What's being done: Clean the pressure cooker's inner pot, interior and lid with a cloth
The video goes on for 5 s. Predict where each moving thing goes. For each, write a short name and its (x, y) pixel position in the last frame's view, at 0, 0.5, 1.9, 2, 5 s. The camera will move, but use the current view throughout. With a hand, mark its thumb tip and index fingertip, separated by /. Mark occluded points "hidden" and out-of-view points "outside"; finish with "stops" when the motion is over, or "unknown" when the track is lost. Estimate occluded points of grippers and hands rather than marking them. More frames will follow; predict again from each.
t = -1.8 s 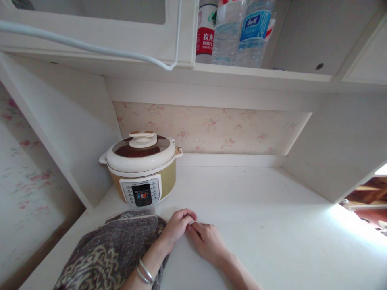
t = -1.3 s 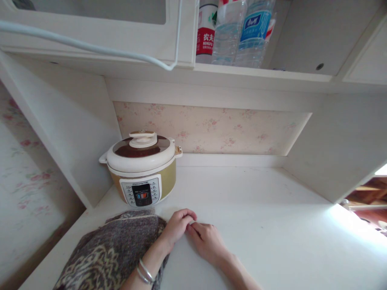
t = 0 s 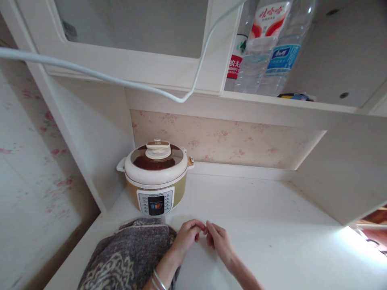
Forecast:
white and gold pressure cooker body: (157, 191) (157, 191) (157, 191) (157, 191) (181, 189)
white-rimmed pressure cooker lid: (156, 161) (155, 162) (157, 161) (156, 155) (288, 216)
black and gold inner pot: hidden hidden hidden (151, 175) (184, 164)
left hand: (201, 229)/(206, 230) (199, 229)/(204, 229) (197, 231)/(202, 230) (197, 230)/(203, 230) (158, 170)/(163, 169)
right hand: (208, 220)/(204, 235) (153, 147)/(158, 139) (141, 141)/(151, 139) (141, 135)/(152, 134) (291, 225)/(291, 215)

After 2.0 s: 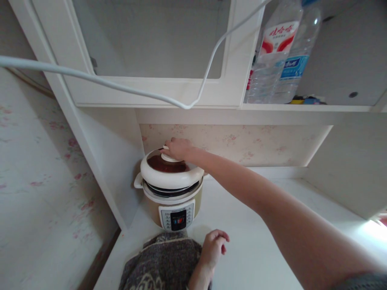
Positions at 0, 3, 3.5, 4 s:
white and gold pressure cooker body: (174, 203) (202, 197) (238, 199) (240, 197)
white-rimmed pressure cooker lid: (171, 167) (310, 214) (313, 215) (317, 216)
black and gold inner pot: (172, 189) (200, 174) (240, 176) (242, 175)
left hand: (224, 242)/(229, 240) (176, 182)/(180, 180) (208, 187)/(212, 183) (210, 184)/(213, 181)
right hand: (159, 150)/(167, 147) (315, 226)/(312, 215) unknown

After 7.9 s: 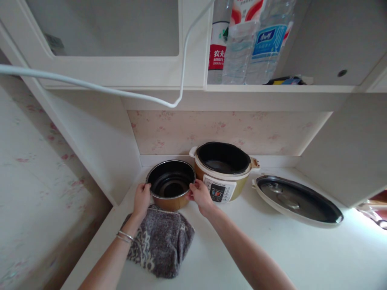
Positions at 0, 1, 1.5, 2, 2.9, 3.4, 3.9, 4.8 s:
black and gold inner pot: (171, 184) (170, 187) (171, 195) (172, 203) (171, 212) (173, 207) stops
gray patterned cloth: (158, 241) (156, 273) outside outside (162, 185) (183, 213) (166, 214) (176, 214)
right hand: (190, 184)/(192, 180) outside outside outside (172, 198)/(154, 198) (166, 221)/(165, 212) (153, 212)/(152, 210) (167, 210)/(169, 210)

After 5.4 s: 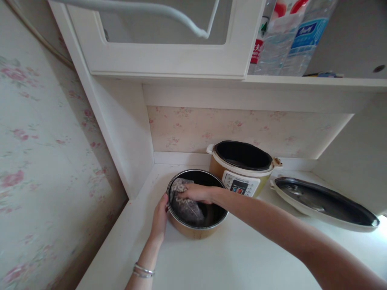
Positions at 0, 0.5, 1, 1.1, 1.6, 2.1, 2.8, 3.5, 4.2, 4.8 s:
gray patterned cloth: (186, 205) (191, 202) (191, 207) (187, 203) (191, 212) (202, 205) (220, 192) (257, 237) (229, 217) (236, 218)
left hand: (167, 195)/(173, 189) (167, 195)/(172, 190) (168, 194)/(172, 189) (168, 195)/(173, 189) (168, 195)/(173, 190) (169, 195)/(173, 188) (168, 195)/(173, 187) (168, 196)/(165, 186) (186, 227)/(184, 216) (184, 224)/(184, 212)
right hand: (180, 198)/(177, 197) (194, 196)/(192, 202) (189, 214)/(190, 210) (182, 193)/(180, 199) (204, 212)/(197, 215) unknown

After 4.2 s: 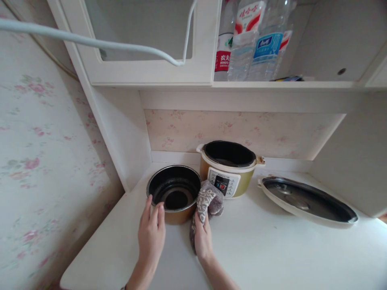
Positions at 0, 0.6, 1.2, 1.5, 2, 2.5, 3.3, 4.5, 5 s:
black and gold inner pot: (175, 193) (178, 195) (181, 194) (179, 192) (179, 194) (182, 197) (182, 191) (177, 195) (182, 189)
gray patterned cloth: (206, 207) (211, 208) (211, 208) (211, 207) (212, 207) (217, 205) (214, 205) stops
left hand: (164, 212)/(165, 203) (164, 209)/(165, 200) (163, 208)/(166, 193) (179, 217)/(181, 205) (157, 208)/(164, 196) (184, 227)/(192, 220) (174, 219)/(178, 212) (155, 207)/(162, 194) (175, 217)/(181, 207)
right hand: (198, 213)/(199, 201) (203, 213)/(206, 201) (202, 213)/(205, 201) (202, 213)/(205, 200) (204, 212)/(207, 200) (208, 211)/(212, 199) (202, 213)/(206, 200) stops

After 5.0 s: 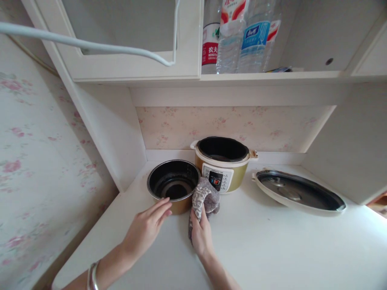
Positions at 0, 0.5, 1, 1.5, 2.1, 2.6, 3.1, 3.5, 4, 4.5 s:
black and gold inner pot: (174, 186) (172, 187) (174, 190) (176, 189) (174, 189) (174, 189) (171, 187) (165, 182) (174, 169) (174, 169)
gray patterned cloth: (205, 201) (203, 201) (207, 201) (208, 201) (206, 201) (204, 206) (178, 237) (199, 246) (205, 206) (200, 178)
left hand: (166, 214)/(173, 204) (145, 194)/(149, 184) (162, 218)/(170, 205) (159, 206)/(161, 197) (150, 195)/(153, 188) (162, 214)/(165, 201) (159, 211)/(161, 199) (152, 194)/(152, 189) (210, 213)/(205, 195) (196, 158)/(200, 166)
right hand: (193, 209)/(197, 197) (193, 209)/(198, 197) (199, 206)/(203, 194) (198, 206)/(203, 194) (197, 207)/(202, 195) (190, 216)/(194, 202) (175, 228)/(173, 212) (220, 213)/(206, 209) (212, 205)/(200, 192) (231, 192)/(222, 196)

